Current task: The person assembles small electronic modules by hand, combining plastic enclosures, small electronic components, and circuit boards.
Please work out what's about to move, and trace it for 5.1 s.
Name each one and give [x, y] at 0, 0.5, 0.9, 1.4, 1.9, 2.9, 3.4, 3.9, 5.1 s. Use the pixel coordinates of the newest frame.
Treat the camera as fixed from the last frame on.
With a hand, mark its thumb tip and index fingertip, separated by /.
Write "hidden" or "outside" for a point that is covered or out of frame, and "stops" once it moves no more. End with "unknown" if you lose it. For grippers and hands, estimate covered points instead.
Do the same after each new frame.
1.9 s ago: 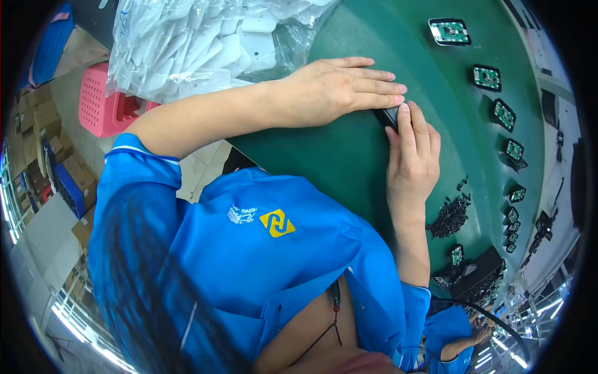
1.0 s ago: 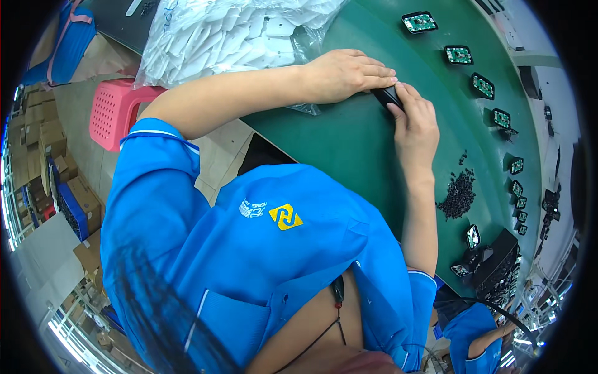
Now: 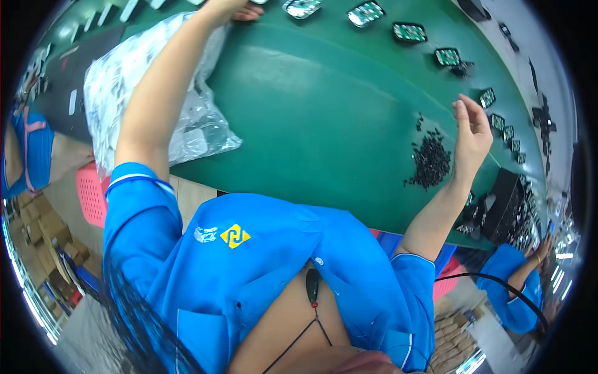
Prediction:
black housing with circuit board: [271, 39] outside stops
white plastic cover: [256, 2] outside stops
black housing with circuit board: [302, 7] [302, 7] [302, 7] [302, 7] [302, 7] [302, 7] [302, 7] [302, 7] [316, 122]
white plastic cover: hidden hidden [187, 78] [252, 104] [326, 103] [328, 111] [329, 123] [299, 95] [289, 88]
small black button pin: hidden [421, 111] [400, 98] [327, 109] [322, 109] [327, 117] [312, 101] [299, 88] hidden
left hand: outside/[256, 2] outside [181, 89]/[178, 74] [230, 104]/[231, 105] [307, 117]/[310, 112] [315, 123]/[310, 120] [315, 123]/[317, 123] [288, 75]/[287, 71] [322, 157]/[316, 90]
right hand: [460, 102]/[459, 97] [421, 112]/[426, 113] [399, 95]/[401, 98] [319, 119]/[324, 113] [315, 120]/[322, 119] [319, 127]/[331, 122] [325, 129]/[339, 131] [309, 9]/outside [328, 119]/[343, 111]

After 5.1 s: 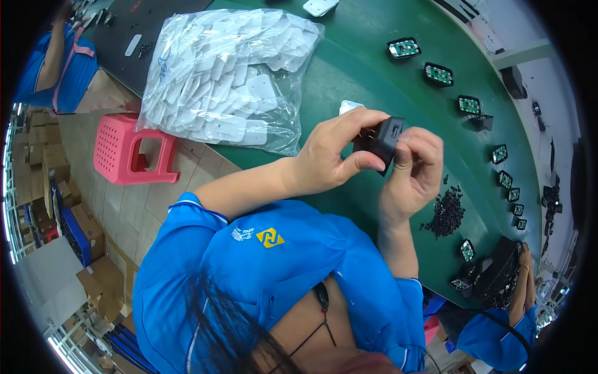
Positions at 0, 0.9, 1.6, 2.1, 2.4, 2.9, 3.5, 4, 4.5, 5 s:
black housing with circuit board: [381, 142] [372, 134] [376, 150] [380, 160] [359, 180] [336, 196] [400, 171] [356, 144] [359, 145] [367, 38]
white plastic cover: [351, 108] [351, 108] [351, 108] [351, 108] [353, 113] [356, 111] [361, 143] [365, 102] [366, 63] [366, 28]
small black button pin: hidden hidden [354, 112] [354, 112] [356, 119] [358, 130] [361, 143] hidden hidden hidden
left hand: [380, 171]/[384, 118] [374, 149]/[373, 114] [375, 176]/[386, 129] [373, 129]/[389, 157] [368, 139]/[354, 119] [354, 138]/[354, 96] [341, 150]/[362, 130] [331, 137]/[356, 124] [336, 153]/[356, 132] [360, 30]/[351, 31]
right hand: [392, 142]/[404, 139] [381, 139]/[386, 133] [390, 151]/[395, 147] [399, 159]/[382, 128] [424, 143]/[417, 139] [352, 200]/[348, 187] [399, 189]/[406, 168] [371, 157]/[366, 134] [373, 157]/[362, 135] [424, 99]/[422, 87]

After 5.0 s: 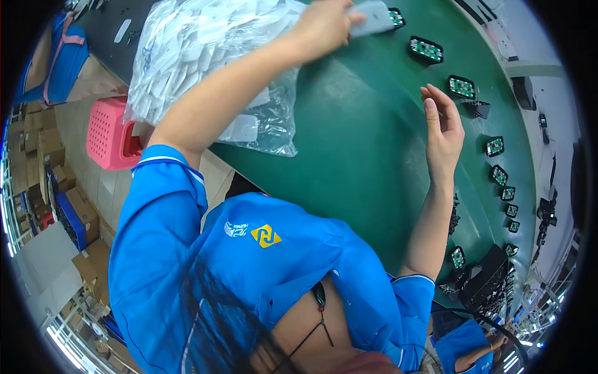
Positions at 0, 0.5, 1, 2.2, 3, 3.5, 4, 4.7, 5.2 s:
black housing with circuit board: [370, 28] [345, 15] outside stops
white plastic cover: [370, 18] [341, 5] outside stops
black housing with circuit board: [395, 18] [395, 18] [388, 19] [493, 209] hidden hidden hidden hidden hidden
black housing with circuit board: [426, 50] [411, 46] [440, 80] hidden hidden hidden hidden hidden hidden
black plug housing: [478, 109] [478, 109] [478, 109] [491, 243] [473, 239] hidden hidden hidden hidden
white plastic cover: hidden hidden hidden hidden hidden hidden [264, 87] [386, 173] [393, 148]
small black button pin: hidden hidden hidden hidden hidden hidden [452, 180] [400, 157] [404, 147]
left hand: [363, 19]/[353, 19] [333, 7]/outside [370, 19]/[378, 2] [481, 206]/[494, 195] [445, 194]/[462, 186] [266, 111]/[275, 100] [258, 113]/[260, 72] [391, 161]/[402, 151] [385, 135]/[394, 124]
right hand: [428, 100]/[427, 87] [406, 57]/[410, 33] [448, 84]/[443, 70] [485, 241]/[496, 245] [475, 230]/[482, 225] [444, 198]/[447, 197] [455, 183]/[456, 179] [404, 166]/[417, 147] [403, 154]/[413, 153]

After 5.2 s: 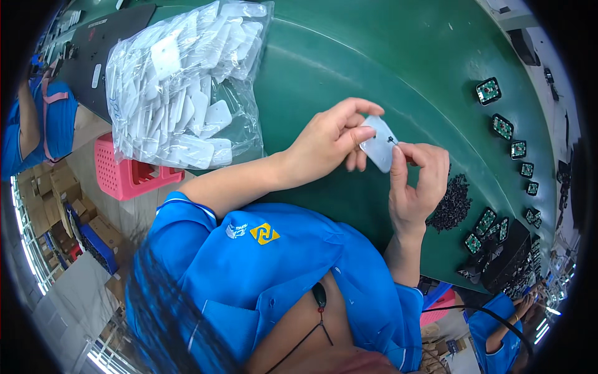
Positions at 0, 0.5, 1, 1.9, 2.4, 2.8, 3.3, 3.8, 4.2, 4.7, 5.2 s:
black housing with circuit board: [488, 91] [488, 91] [488, 91] [488, 91] [469, 68] [427, 125] [415, 128] [377, 126] [387, 127] [395, 41] [377, 20]
white plastic cover: [378, 143] [391, 136] [387, 142] [386, 154] [380, 131] [384, 117] [378, 133] [388, 87] [392, 58] [395, 30] [378, 9]
small black button pin: [391, 140] [381, 138] [380, 141] [377, 146] [380, 140] [382, 135] [385, 130] hidden hidden hidden hidden
left hand: [368, 129]/[378, 114] [371, 142]/[378, 130] [369, 144]/[367, 137] [367, 134]/[380, 124] [381, 116]/[382, 101] [371, 137]/[381, 99] [356, 119]/[380, 96] [345, 124]/[376, 110] [361, 134]/[379, 113] [381, 23]/[372, 23] outside
right hand: [391, 149]/[402, 147] [383, 145]/[390, 154] [374, 147]/[381, 155] [381, 157]/[389, 144] [469, 78]/[475, 61] [433, 125]/[439, 113] [416, 148]/[427, 127] [390, 140]/[390, 120] [394, 139]/[393, 118] [446, 138]/[451, 123] [450, 165]/[458, 164]

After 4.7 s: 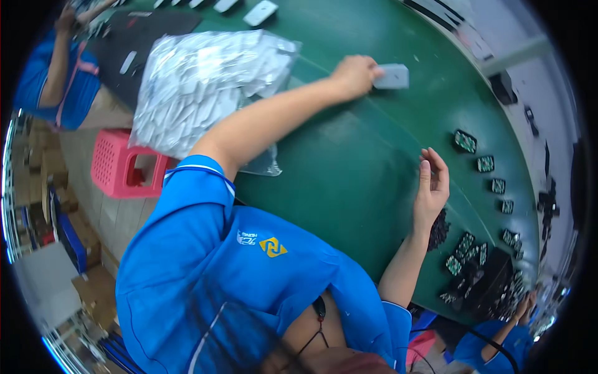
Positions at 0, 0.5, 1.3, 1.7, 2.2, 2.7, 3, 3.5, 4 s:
black housing with circuit board: [390, 86] [380, 69] [376, 58] stops
white plastic cover: [391, 77] [387, 63] [377, 50] stops
white plastic cover: hidden hidden [233, 102] [309, 134] [379, 165] [384, 163] [376, 162] [374, 173] [379, 150]
small black button pin: hidden hidden [431, 178] [439, 173] [388, 159] [394, 160] [383, 159] [390, 162] [396, 162]
left hand: [380, 71]/[373, 70] [367, 46]/[352, 36] [235, 116]/[223, 107] [305, 129]/[305, 121] [381, 157]/[387, 154] [378, 161]/[386, 154] [378, 160]/[375, 160] [374, 177]/[380, 157] [373, 157]/[373, 153]
right hand: [426, 162]/[430, 151] [430, 192]/[437, 191] [435, 183]/[436, 177] [441, 174]/[442, 174] [393, 163]/[394, 162] [396, 167]/[399, 166] [385, 165]/[389, 166] [392, 168]/[396, 165] [393, 168]/[401, 168]

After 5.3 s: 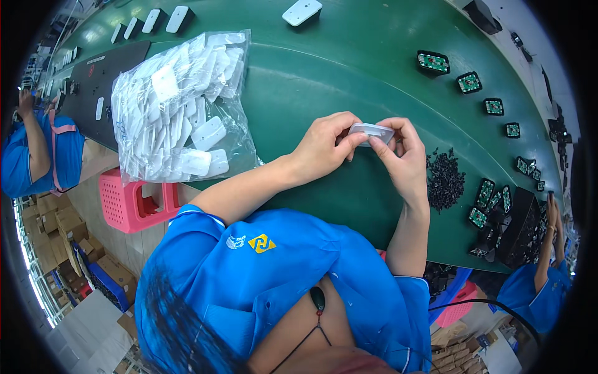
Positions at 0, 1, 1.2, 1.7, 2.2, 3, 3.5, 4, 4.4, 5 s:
black housing with circuit board: [433, 63] [425, 58] [419, 81] [410, 120] [347, 124] [344, 125] [351, 128] [360, 103] [376, 131] [382, 130]
white plastic cover: [371, 134] [362, 124] [364, 123] [358, 122] hidden hidden hidden [364, 110] [376, 117] [380, 118]
left hand: [363, 136]/[360, 138] [373, 119]/[360, 95] [374, 145]/[363, 100] [337, 131]/[362, 98] [321, 127]/[344, 106] [316, 132]/[345, 114] [334, 139]/[350, 108] [354, 109]/[354, 99] [368, 113]/[364, 109] [376, 115]/[370, 115]
right hand: [372, 140]/[380, 128] [421, 63]/[429, 46] [414, 78]/[431, 74] [413, 133]/[422, 111] [362, 138]/[360, 112] [364, 139]/[353, 117] [362, 130]/[356, 110] [377, 112]/[376, 87] [385, 113]/[382, 97] [411, 113]/[389, 100]

